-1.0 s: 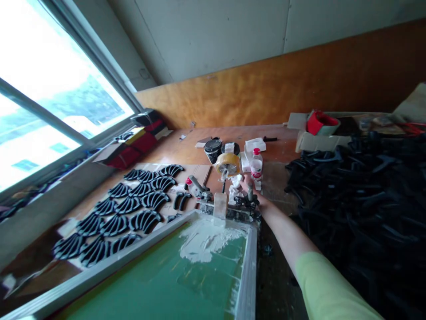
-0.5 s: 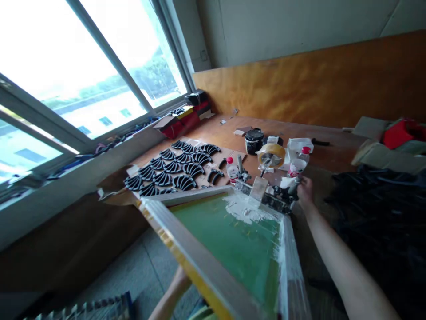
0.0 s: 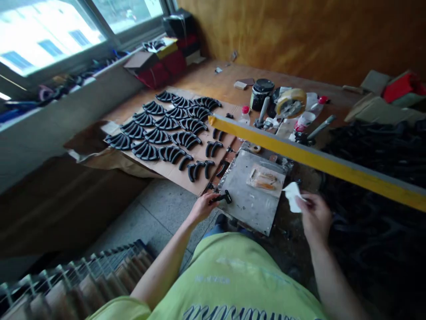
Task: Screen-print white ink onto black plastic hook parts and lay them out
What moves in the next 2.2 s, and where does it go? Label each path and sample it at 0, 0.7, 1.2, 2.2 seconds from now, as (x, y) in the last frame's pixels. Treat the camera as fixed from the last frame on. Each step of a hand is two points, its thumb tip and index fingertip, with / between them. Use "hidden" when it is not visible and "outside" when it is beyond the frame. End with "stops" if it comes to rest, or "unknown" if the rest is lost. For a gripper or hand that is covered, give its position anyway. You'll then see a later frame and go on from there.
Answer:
white wiping cloth: (293, 196) (229, 194) (231, 200) (283, 222)
black plastic hook part: (223, 197) (215, 194) (219, 195) (245, 203)
left hand: (218, 201)/(220, 195) (215, 200)/(218, 194) (216, 200)/(219, 194) (242, 202)/(243, 201)
right hand: (284, 201)/(286, 198) (225, 204)/(220, 193) (227, 209)/(220, 200) (294, 220)/(293, 215)

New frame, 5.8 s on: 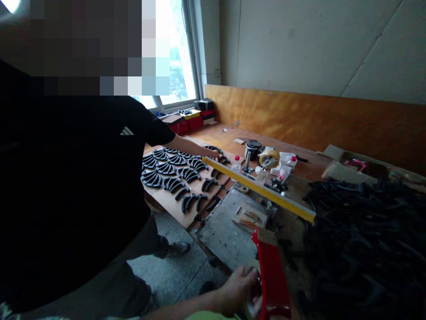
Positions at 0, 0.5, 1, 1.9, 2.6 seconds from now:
red tape dispenser: (268, 276) (206, 277) (210, 296) (258, 317) (253, 316)
strip of clear tape: hidden hidden hidden (216, 225) (209, 232)
left hand: (257, 268)/(266, 288) (198, 226)/(220, 237) (216, 253)/(214, 256) (203, 193)/(199, 193) (196, 201)/(194, 200)

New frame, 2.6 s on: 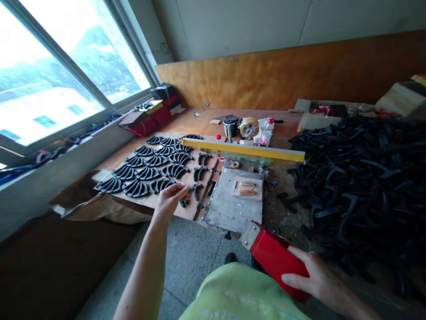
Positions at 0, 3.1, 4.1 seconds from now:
red tape dispenser: (274, 258) (274, 278) (279, 272)
strip of clear tape: (214, 212) (233, 212) (233, 208)
right hand: (285, 276)/(279, 259) outside/(288, 298) (282, 284)/(284, 276)

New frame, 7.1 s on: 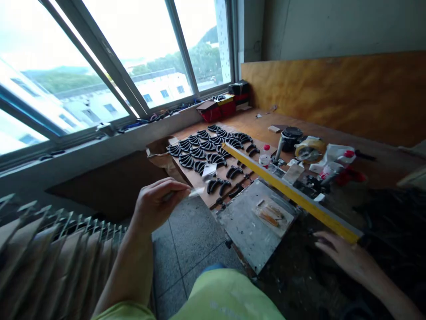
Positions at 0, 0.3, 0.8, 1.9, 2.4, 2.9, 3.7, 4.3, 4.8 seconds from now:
strip of clear tape: (201, 184) (185, 214) (174, 226) (259, 205) (272, 203) hidden hidden hidden hidden
yellow-edged screen printing frame: (288, 188) (288, 188) (288, 188) (288, 188) (288, 188) (276, 191) stops
left hand: (188, 193)/(188, 192) (171, 213)/(171, 214) (146, 230)/(147, 231) (247, 187)/(247, 185) (259, 190)/(258, 187) (260, 192)/(260, 189) (259, 190)/(260, 187) (260, 191)/(261, 188) (260, 190)/(263, 187)

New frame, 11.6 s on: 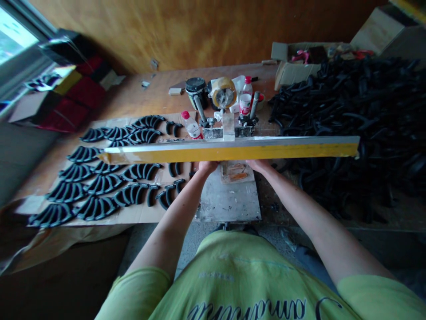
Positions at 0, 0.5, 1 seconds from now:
left hand: (217, 160)/(219, 157) (238, 167)/(238, 164) (237, 168)/(236, 165)
right hand: (246, 160)/(242, 158) (247, 160)/(244, 160) (255, 157)/(253, 154)

